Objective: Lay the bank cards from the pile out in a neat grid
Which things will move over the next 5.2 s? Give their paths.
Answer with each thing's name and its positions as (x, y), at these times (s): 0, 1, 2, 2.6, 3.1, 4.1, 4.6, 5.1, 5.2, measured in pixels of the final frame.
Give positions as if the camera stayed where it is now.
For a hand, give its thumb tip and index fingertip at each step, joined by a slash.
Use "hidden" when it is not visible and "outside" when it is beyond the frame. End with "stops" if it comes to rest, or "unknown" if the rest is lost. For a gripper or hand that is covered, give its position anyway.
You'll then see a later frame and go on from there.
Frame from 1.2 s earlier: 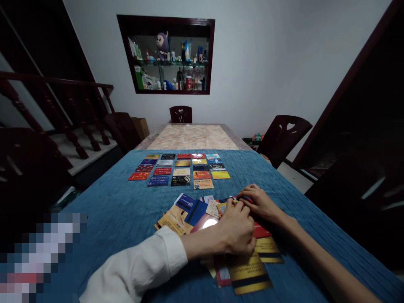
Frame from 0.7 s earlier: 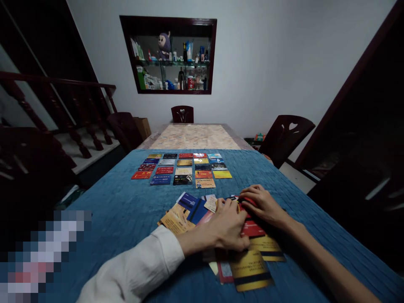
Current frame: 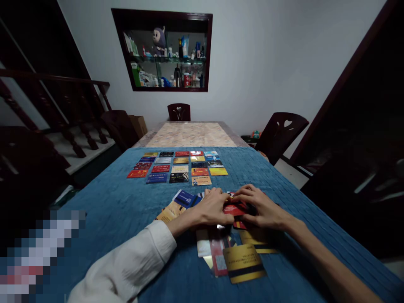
red bank card: (234, 210) (233, 196) (232, 190) (230, 188) (234, 191) (230, 194) (220, 193) (194, 180) (189, 178)
left hand: (234, 220)/(232, 205) (223, 200)/(231, 201) (223, 193)/(228, 191) (218, 191)/(224, 182) (222, 192)/(228, 182) (221, 196)/(223, 184) (213, 195)/(215, 184) (186, 188)/(191, 177) (181, 185)/(187, 175)
right hand: (241, 216)/(229, 203) (241, 198)/(235, 198) (239, 196)/(236, 194) (243, 191)/(239, 188) (243, 191)/(239, 187) (238, 196)/(235, 183) (230, 196)/(226, 183) (205, 187)/(200, 173) (200, 184)/(195, 171)

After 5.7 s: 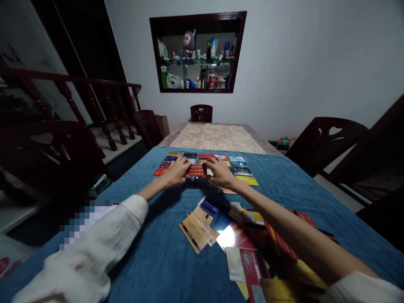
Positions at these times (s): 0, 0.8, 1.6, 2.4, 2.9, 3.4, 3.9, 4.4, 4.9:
red bank card: (197, 171) (185, 168) stops
tan bank card: (196, 231) (196, 231) (196, 231) (196, 231) (196, 231) (196, 231) (201, 237) (205, 243) (206, 240)
left hand: (187, 176)/(194, 168) (178, 172)/(182, 168) (177, 173)/(181, 171) (179, 173)/(181, 172) (189, 199)/(196, 197) (190, 245)/(198, 231) (192, 243)/(194, 237) (194, 242)/(198, 237) (191, 247)/(203, 228)
right hand: (205, 177)/(202, 166) (193, 173)/(193, 170) (192, 174)/(192, 171) (196, 174)/(193, 170) (205, 190)/(205, 190) (201, 233)/(204, 226) (195, 256)/(200, 231) (200, 253)/(198, 227) (205, 247)/(205, 230)

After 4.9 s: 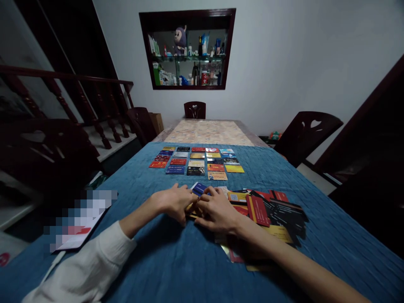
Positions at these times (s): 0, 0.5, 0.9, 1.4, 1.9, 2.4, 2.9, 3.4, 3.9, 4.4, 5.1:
tan bank card: (194, 210) (195, 207) (195, 207) (195, 202) (196, 200) (194, 199) (196, 191) (205, 181) (216, 172) (219, 171) (219, 175)
left hand: (183, 223)/(194, 208) (182, 216)/(187, 213) (179, 205)/(185, 208) (178, 200)/(185, 205) (178, 199)/(186, 204) (181, 197)/(183, 202) unknown
right hand: (195, 222)/(195, 210) (197, 216)/(199, 213) (201, 207)/(198, 204) (204, 199)/(199, 198) (207, 198)/(200, 195) (204, 198)/(200, 194) (206, 195)/(201, 186) (217, 185)/(209, 175) (224, 176)/(218, 165) (226, 175)/(222, 164) (225, 180)/(223, 178)

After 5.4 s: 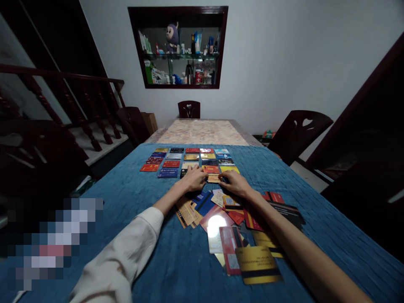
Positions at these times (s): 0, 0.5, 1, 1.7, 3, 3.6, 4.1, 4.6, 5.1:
red bank card: hidden hidden hidden hidden (239, 207) (236, 207) (234, 196) (235, 190) (236, 188)
left hand: (205, 182)/(207, 181) (206, 183)/(207, 180) (216, 185)/(217, 183) (256, 232)/(257, 221) (233, 210)/(229, 209) (227, 201)/(227, 207) (224, 193)/(227, 198) (222, 190)/(225, 196) (219, 188)/(228, 190)
right hand: (220, 182)/(218, 180) (221, 181)/(219, 180) (227, 177)/(223, 176) (246, 196)/(241, 198) (244, 210)/(237, 201) (244, 202)/(237, 199) (243, 196)/(240, 199) (245, 192)/(241, 191) (244, 184)/(239, 183)

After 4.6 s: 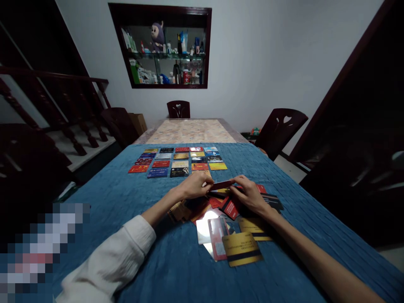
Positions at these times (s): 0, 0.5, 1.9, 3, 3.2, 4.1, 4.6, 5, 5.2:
red bank card: (222, 185) (222, 183) (213, 185) (213, 180) (212, 181) (196, 178) (177, 170) (164, 164) (160, 162)
left hand: (209, 186)/(213, 191) (207, 184)/(215, 186) (200, 186)/(205, 188) (202, 184)/(210, 174) (203, 186)/(209, 174) (188, 185)/(195, 172) (171, 177)/(177, 167) (159, 171)/(166, 163) (155, 169)/(161, 162)
right hand: (231, 186)/(228, 186) (229, 179)/(225, 178) (218, 188)/(212, 181) (218, 184)/(218, 174) (218, 185)/(218, 174) (207, 184)/(203, 172) (191, 177)/(187, 166) (177, 170)/(174, 160) (173, 167)/(171, 160)

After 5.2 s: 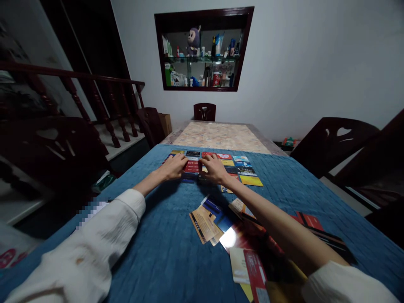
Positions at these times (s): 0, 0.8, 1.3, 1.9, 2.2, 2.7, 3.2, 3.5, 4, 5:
red card with black stripe: (275, 242) (275, 242) (275, 242) (275, 242) (275, 242) (275, 242) (275, 242) (275, 242) (271, 237) (269, 230)
left hand: (183, 171)/(189, 165) (179, 170)/(183, 168) (179, 171)/(182, 169) (179, 171)/(183, 170) (179, 169)/(184, 167) (199, 166)/(198, 170) (235, 193)/(232, 192) (267, 227)/(254, 213) (265, 227)/(254, 212) (261, 238)/(256, 226)
right hand: (201, 172)/(199, 164) (196, 171)/(195, 168) (195, 172)/(194, 170) (195, 171)/(194, 170) (196, 170)/(195, 167) (221, 171)/(219, 173) (253, 196)/(250, 196) (270, 211)/(264, 210) (271, 222)/(264, 220) (276, 236)/(266, 222)

